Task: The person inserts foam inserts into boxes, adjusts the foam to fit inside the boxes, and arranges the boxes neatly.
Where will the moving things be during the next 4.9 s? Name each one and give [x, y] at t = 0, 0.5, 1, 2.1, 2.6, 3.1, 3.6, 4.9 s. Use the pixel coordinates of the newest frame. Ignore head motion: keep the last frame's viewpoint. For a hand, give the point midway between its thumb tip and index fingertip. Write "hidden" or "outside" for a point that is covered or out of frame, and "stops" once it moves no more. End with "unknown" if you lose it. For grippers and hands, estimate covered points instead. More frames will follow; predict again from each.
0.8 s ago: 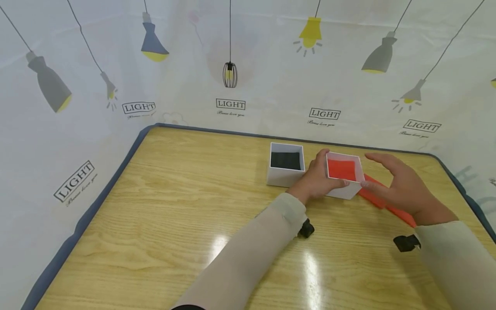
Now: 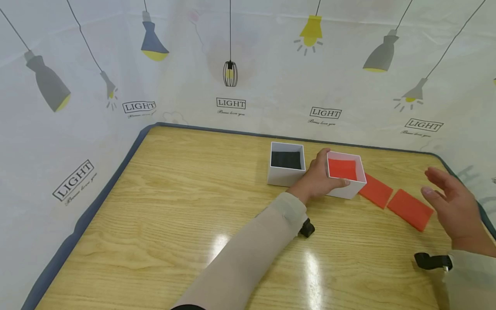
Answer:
right hand: [418, 176] [424, 185] [432, 191] [425, 193] [425, 194] [431, 201] [419, 212] [414, 212]

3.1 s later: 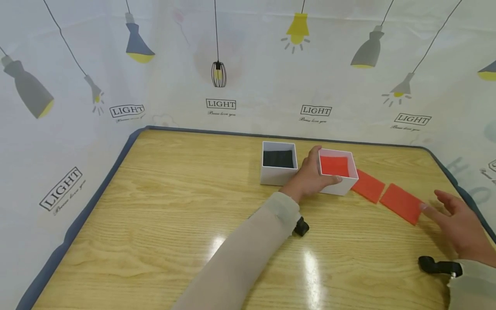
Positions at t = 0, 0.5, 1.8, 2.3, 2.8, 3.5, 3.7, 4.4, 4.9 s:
right hand: [422, 194] [410, 206] [406, 207] [412, 204] [410, 204] [410, 205] [411, 204] [408, 202] [407, 205]

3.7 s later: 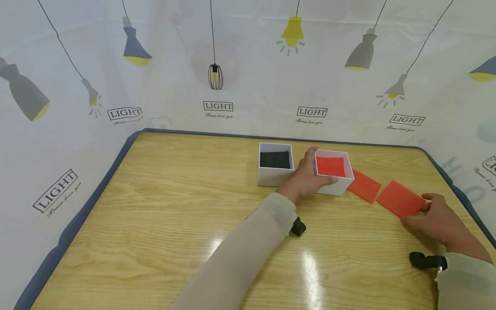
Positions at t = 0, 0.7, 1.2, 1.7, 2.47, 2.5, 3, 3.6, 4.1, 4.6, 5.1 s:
red foam insert: [401, 200] [399, 201] [398, 201] [402, 199] [398, 182] [396, 181] [373, 171] [348, 163] [337, 164] stops
right hand: [407, 204] [404, 202] [403, 205] [406, 203] [399, 186] [397, 184] [375, 173] [352, 164] [341, 164] [337, 164] [336, 161]

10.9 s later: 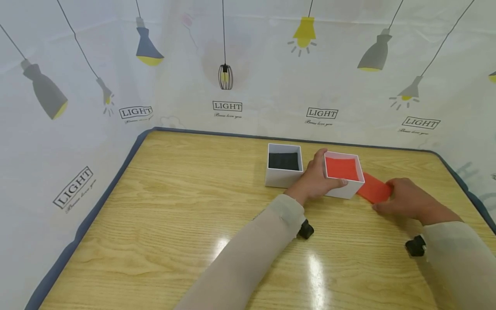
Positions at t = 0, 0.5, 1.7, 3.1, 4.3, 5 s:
red foam insert: [374, 189] [383, 178] [348, 164] [342, 164] stops
right hand: [375, 195] [386, 184] [354, 166] [339, 173] [338, 181] [338, 183]

